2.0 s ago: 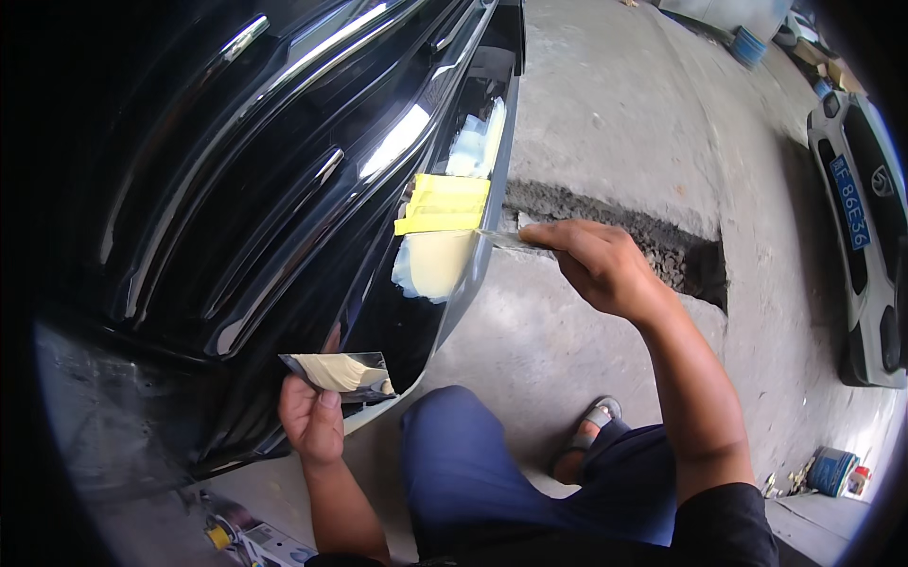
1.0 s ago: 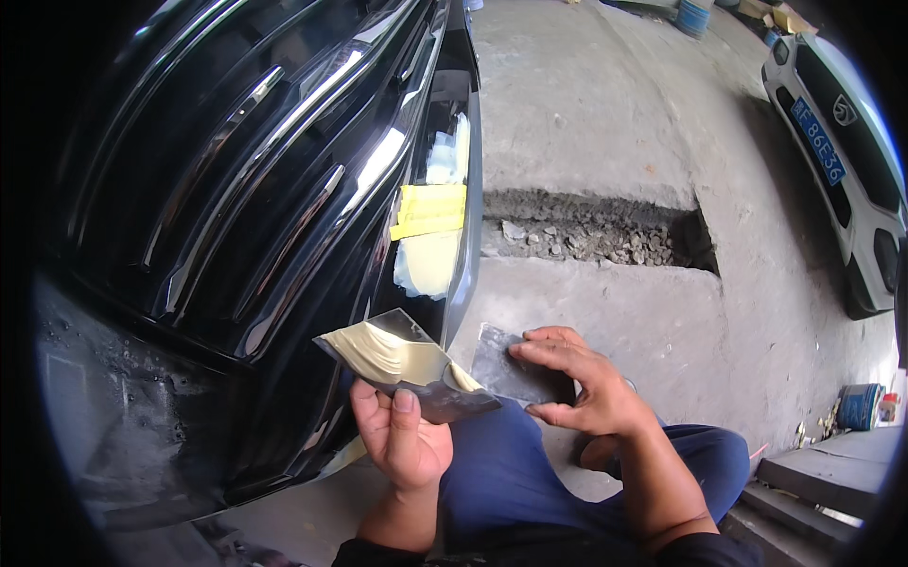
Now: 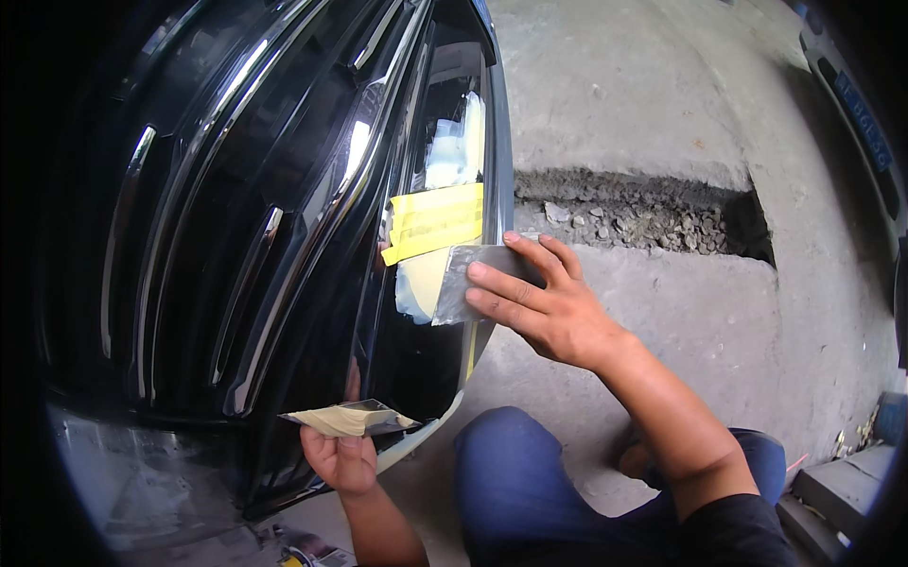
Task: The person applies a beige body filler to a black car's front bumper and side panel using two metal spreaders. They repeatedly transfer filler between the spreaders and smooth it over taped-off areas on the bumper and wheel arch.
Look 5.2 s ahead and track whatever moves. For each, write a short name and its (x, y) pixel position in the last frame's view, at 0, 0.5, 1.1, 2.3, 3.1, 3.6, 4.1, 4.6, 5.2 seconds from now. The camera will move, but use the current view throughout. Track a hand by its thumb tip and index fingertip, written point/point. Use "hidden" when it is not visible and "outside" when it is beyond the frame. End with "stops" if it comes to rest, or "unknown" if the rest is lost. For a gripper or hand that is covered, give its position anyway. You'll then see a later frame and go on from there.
metal spreader loaded with beige filler: (352, 418) (354, 417) (415, 379) (345, 393) (345, 394) (387, 393) (365, 416) stops
bare metal spreader: (485, 283) (500, 280) (547, 378) (502, 272) (489, 300) (493, 437) (501, 261) (482, 312) (482, 285)
left hand: (349, 437)/(326, 394) (350, 437)/(325, 391) (416, 420)/(386, 367) (344, 423)/(320, 385) (343, 422)/(321, 384) (398, 439)/(365, 381) (377, 454)/(335, 396) unknown
right hand: (516, 309)/(476, 297) (527, 307)/(492, 290) (560, 423)/(547, 355) (493, 318)/(491, 275) (482, 351)/(476, 311) (529, 490)/(497, 440) (494, 311)/(491, 266) (484, 361)/(468, 329) (486, 335)/(470, 297)

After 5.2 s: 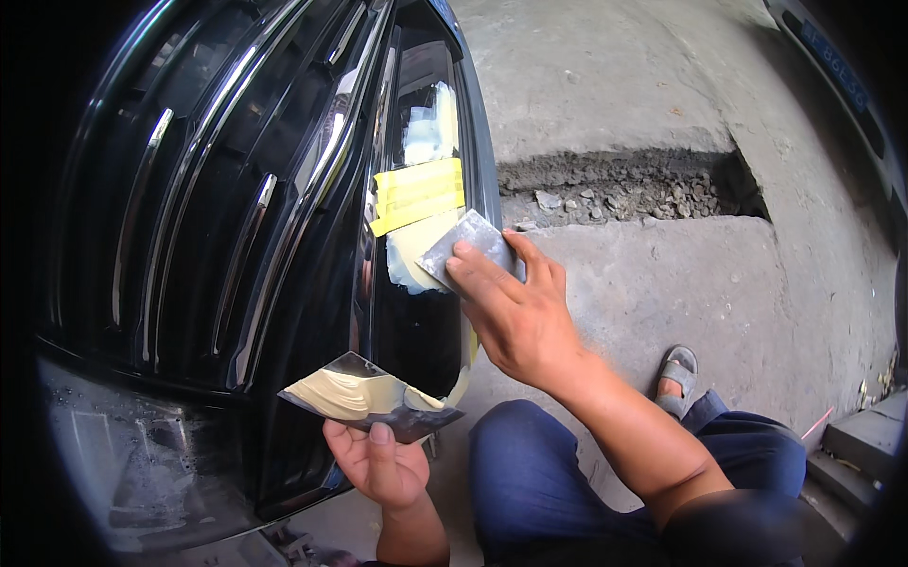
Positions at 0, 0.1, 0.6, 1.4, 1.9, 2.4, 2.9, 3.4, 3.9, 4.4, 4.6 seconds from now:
metal spreader loaded with beige filler: (369, 394) (369, 394) (370, 394) (376, 374) (372, 390) (401, 348) (378, 322) (340, 366) (331, 377) stops
bare metal spreader: (470, 254) (468, 281) (477, 235) (510, 272) (487, 260) (519, 371) (506, 304) (484, 241) stops
right hand: (480, 304)/(458, 266) (484, 331)/(459, 297) (485, 284)/(471, 242) (516, 319)/(506, 268) (491, 299)/(479, 250) (552, 408)/(517, 361) (530, 358)/(508, 319) (487, 282)/(484, 234) (478, 287)/(474, 241) (485, 281)/(483, 238) (483, 287)/(479, 245)

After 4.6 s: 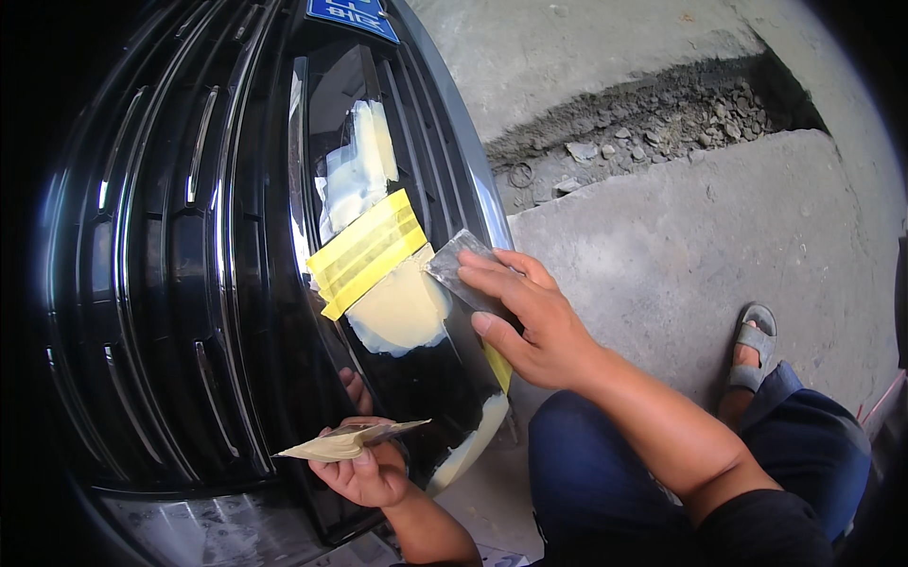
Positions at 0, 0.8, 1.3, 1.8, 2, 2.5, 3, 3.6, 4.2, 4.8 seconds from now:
bare metal spreader: (471, 272) (464, 271) (465, 267) (476, 295) (484, 308) (467, 273) (500, 318) (459, 273) (499, 339) (503, 323)
right hand: (482, 319)/(466, 274) (476, 321)/(459, 274) (479, 316)/(464, 270) (489, 341)/(471, 296) (494, 355)/(476, 313) (483, 330)/(462, 281) (519, 362)/(498, 322) (476, 326)/(453, 285) (514, 381)/(489, 344) (524, 374)/(498, 324)

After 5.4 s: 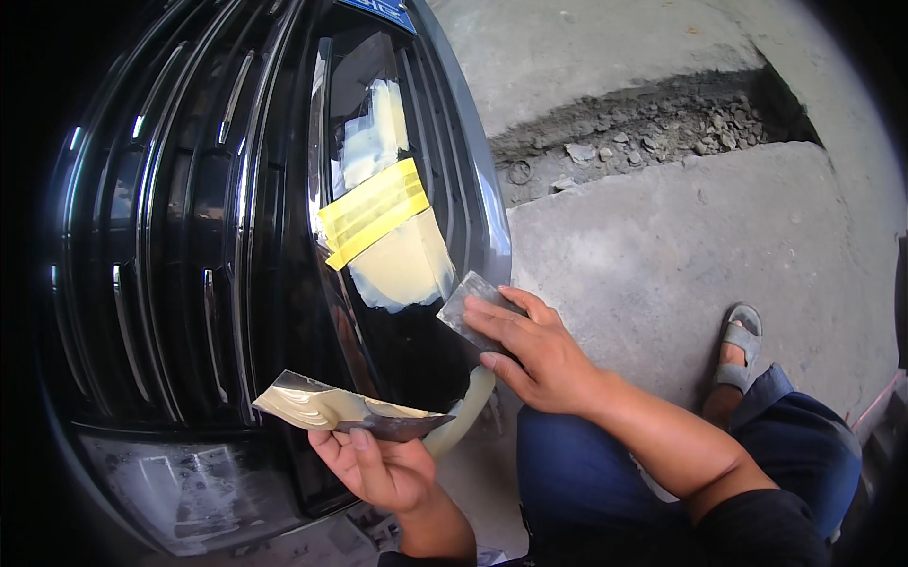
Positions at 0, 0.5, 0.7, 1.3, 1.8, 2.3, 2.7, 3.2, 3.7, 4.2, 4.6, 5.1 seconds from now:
metal spreader loaded with beige filler: (350, 408) (355, 410) (362, 396) (354, 390) (364, 386) (374, 383) (363, 401) (361, 397) (369, 384) (365, 400) (371, 388) (369, 397)
bare metal spreader: (482, 313) (468, 238) (485, 289) (498, 243) (464, 227) (491, 344) (479, 234) (481, 290) (501, 308) (470, 274) (497, 285) (480, 291)
left hand: (357, 436)/(310, 397) (359, 437)/(315, 400) (366, 424)/(327, 386) (366, 425)/(323, 383) unknown
right hand: (494, 358)/(473, 314) (486, 285)/(463, 238) (498, 329)/(473, 288) (510, 303)/(494, 249) (486, 281)/(461, 236) (514, 406)/(480, 351) (489, 284)/(472, 232) (493, 338)/(472, 294) (526, 361)/(494, 314) (486, 318)/(462, 276) (514, 329)/(490, 285) (495, 339)/(467, 303)

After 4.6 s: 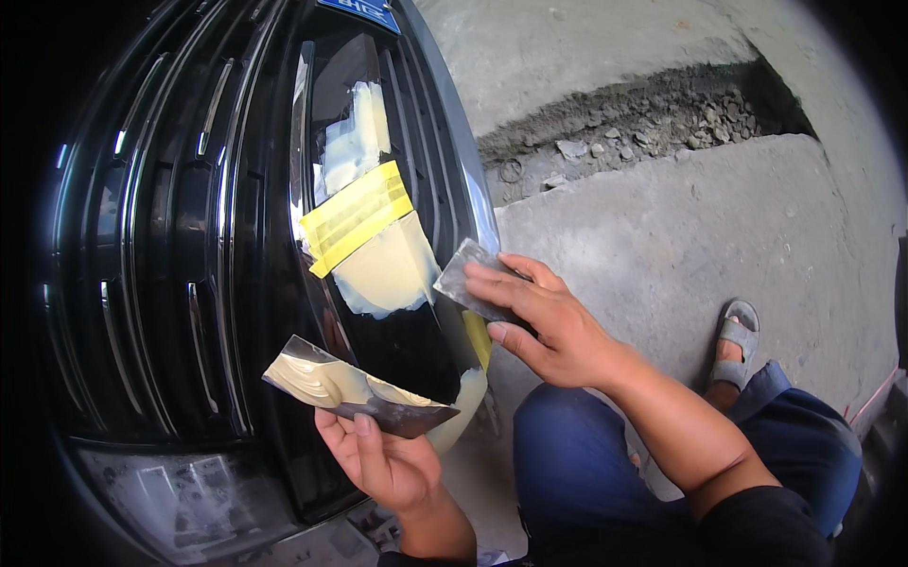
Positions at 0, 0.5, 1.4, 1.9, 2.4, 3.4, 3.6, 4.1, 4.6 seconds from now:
metal spreader loaded with beige filler: (356, 390) (355, 399) (360, 383) (350, 374) (357, 398) (361, 384) (353, 364) (446, 297) (286, 337)
bare metal spreader: (481, 283) (464, 291) (475, 295) (529, 322) (495, 310) (478, 281) (483, 358) (637, 339) (707, 298)
left hand: (361, 422)/(325, 379) (363, 430)/(326, 389) (365, 415)/(332, 371) (352, 407)/(321, 370) (360, 429)/(324, 388) (365, 416)/(330, 373) (367, 400)/(334, 353) (422, 342)/(423, 272) (312, 404)/(280, 322)
right hand: (499, 328)/(474, 284) (481, 339)/(451, 303) (490, 335)/(466, 294) (547, 341)/(516, 311) (509, 320)/(484, 293) (532, 332)/(492, 275) (537, 418)/(493, 372) (646, 333)/(584, 208) (693, 330)/(658, 69)

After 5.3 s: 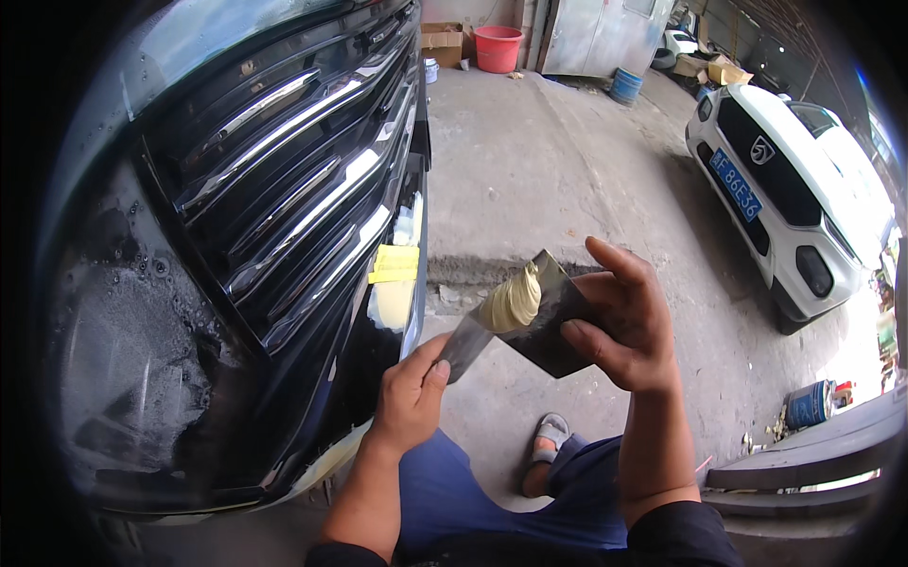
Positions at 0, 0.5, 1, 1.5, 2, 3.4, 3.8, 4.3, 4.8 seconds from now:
metal spreader loaded with beige filler: (480, 326) (459, 393) (448, 366) (389, 379) (392, 375) (392, 377) (385, 384) (380, 387) (375, 391)
bare metal spreader: (553, 319) (507, 353) (527, 372) (462, 288) (425, 280) (421, 282) (428, 282) stops
left hand: (445, 371)/(453, 342) (437, 396)/(446, 361) (439, 382)/(432, 350) (376, 393)/(369, 368) (377, 390)/(370, 366) (379, 394)/(370, 368) (376, 400)/(365, 371) unknown
right hand: (565, 338)/(577, 251) (548, 383)/(499, 341) (538, 400)/(526, 360) (497, 294)/(473, 266) (458, 280)/(431, 267) (464, 281)/(441, 276) (467, 283)/(449, 275) (467, 287)/(451, 276) (463, 291)/(450, 280)

